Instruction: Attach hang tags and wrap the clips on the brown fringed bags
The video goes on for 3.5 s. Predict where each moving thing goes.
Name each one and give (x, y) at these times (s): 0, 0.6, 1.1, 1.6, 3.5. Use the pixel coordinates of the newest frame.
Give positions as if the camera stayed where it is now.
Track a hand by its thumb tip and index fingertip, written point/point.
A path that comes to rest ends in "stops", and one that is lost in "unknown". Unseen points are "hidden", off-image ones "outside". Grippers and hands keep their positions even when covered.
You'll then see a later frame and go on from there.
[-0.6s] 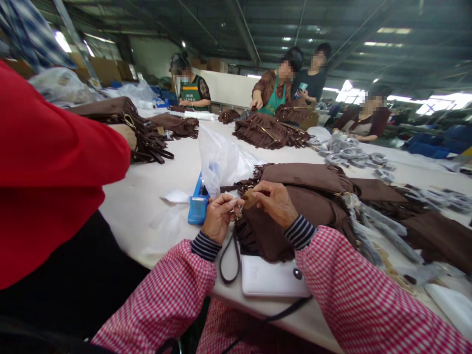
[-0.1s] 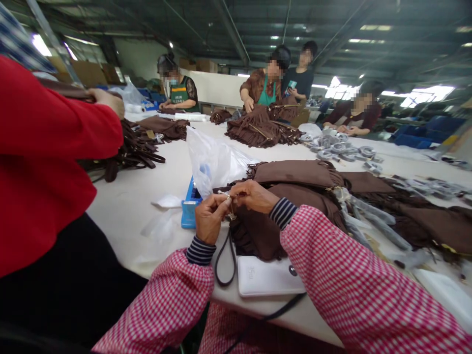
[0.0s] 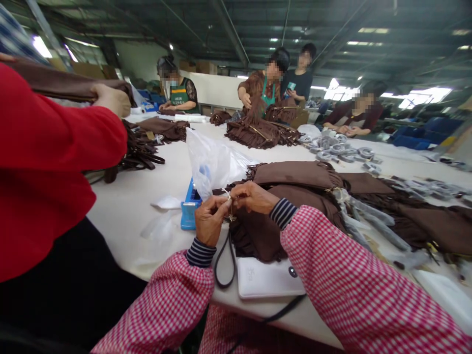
brown fringed bag: (262, 232) (260, 235) (274, 223) (282, 219) (273, 224)
left hand: (230, 201)/(230, 203) (230, 200)/(226, 205) (227, 198)/(222, 202) (236, 206)/(234, 209) (251, 209)/(244, 209)
right hand: (240, 205)/(232, 208) (233, 216)/(231, 211) (243, 221)/(238, 197) (248, 215)/(239, 186) (283, 210)/(273, 191)

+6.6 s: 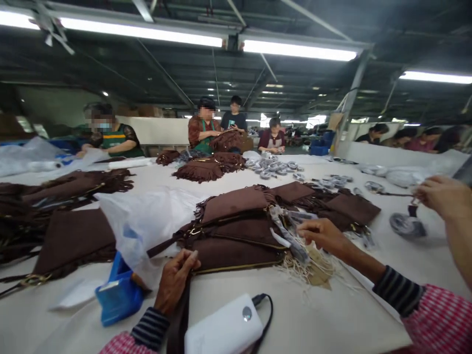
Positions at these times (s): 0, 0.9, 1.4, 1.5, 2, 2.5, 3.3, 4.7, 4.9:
brown fringed bag: (235, 204) (237, 196) (227, 212) (225, 225) (230, 200) (247, 240) (250, 243) (246, 245) (241, 249)
brown paper hang tag: hidden hidden hidden hidden hidden hidden hidden (241, 287) (230, 274)
left hand: (198, 253)/(197, 265) (219, 202)/(220, 202) (212, 206)/(225, 219) (221, 217)/(224, 220) (224, 203)/(224, 180) (241, 212)/(242, 206) (212, 230)/(211, 224) (194, 247)/(196, 246) (191, 239)/(195, 241)
right hand: (297, 231)/(297, 237) (256, 188)/(254, 189) (235, 210)/(238, 209) (224, 258)/(225, 248) (266, 198)/(257, 196) (278, 260)/(277, 258) (306, 295)/(307, 303) (230, 225)/(233, 224) (212, 238)/(213, 241)

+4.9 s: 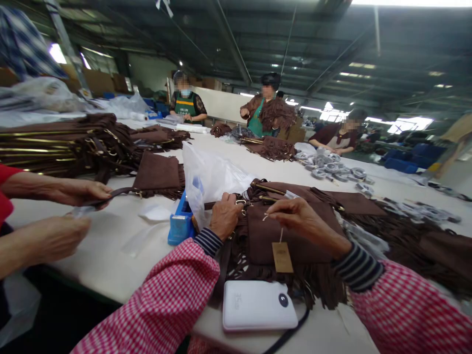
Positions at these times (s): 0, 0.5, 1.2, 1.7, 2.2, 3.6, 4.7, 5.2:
brown fringed bag: (288, 239) (290, 236) (289, 230) (285, 232) (284, 233) (282, 232) (288, 236) (272, 230)
brown paper hang tag: (282, 258) (274, 250) (271, 243) (269, 233) (267, 231) (251, 217) (246, 216) hidden
left hand: (240, 209)/(241, 212) (242, 203)/(245, 204) (244, 209)/(243, 201) (245, 207)/(241, 194) (247, 204)/(243, 197) (245, 205)/(245, 200) (239, 196)/(244, 193) (249, 203)/(247, 190)
right hand: (270, 216)/(267, 219) (255, 209)/(253, 212) (254, 204)/(254, 207) (252, 200)/(251, 203) (251, 201)/(250, 204) (246, 197)/(245, 201) (253, 218)/(249, 219) unknown

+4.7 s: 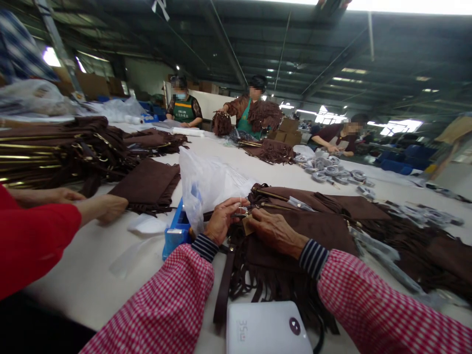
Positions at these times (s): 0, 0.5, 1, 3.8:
brown fringed bag: (295, 248) (278, 241) (278, 246) (300, 201)
left hand: (241, 205)/(246, 201) (251, 212)/(249, 197) (246, 214)/(254, 199) unknown

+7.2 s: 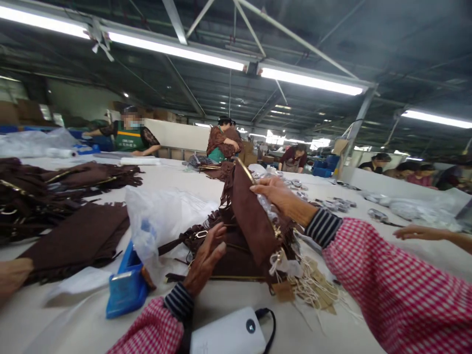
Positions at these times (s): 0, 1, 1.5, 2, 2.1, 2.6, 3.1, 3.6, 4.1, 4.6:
brown fringed bag: hidden (212, 240) (240, 239) (120, 141) (94, 119) hidden hidden hidden hidden hidden
brown paper hang tag: hidden (202, 324) (204, 311) hidden hidden hidden hidden hidden hidden hidden
brown fringed bag: hidden (276, 210) (276, 210) (276, 210) (276, 210) (276, 210) (251, 214) (248, 199) (239, 248) (239, 248)
left hand: (223, 244)/(223, 225) (191, 229)/(208, 226) (196, 226)/(219, 230) (185, 231)/(207, 231) (184, 231)/(205, 230) (201, 232)/(214, 235) (211, 237)/(217, 238) (209, 235)/(221, 235) (217, 241)/(213, 230) (215, 242)/(213, 230)

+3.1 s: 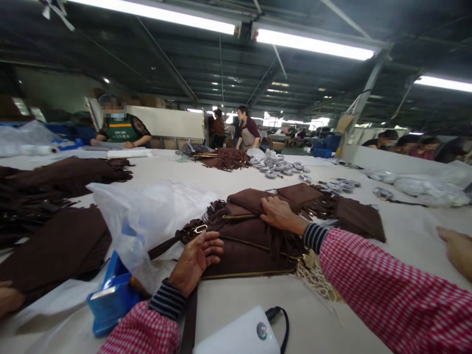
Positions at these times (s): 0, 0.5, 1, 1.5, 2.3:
brown fringed bag: (254, 205) (251, 189) (244, 248) (243, 248) (259, 222)
left hand: (210, 234)/(218, 235) (207, 233)/(222, 231) (218, 238)/(212, 225) (216, 239)/(213, 225) (221, 239)/(209, 218)
right hand: (263, 215)/(265, 207) (271, 174)/(268, 173) (261, 211)/(259, 214) (245, 226)/(244, 229) (253, 193)/(255, 195)

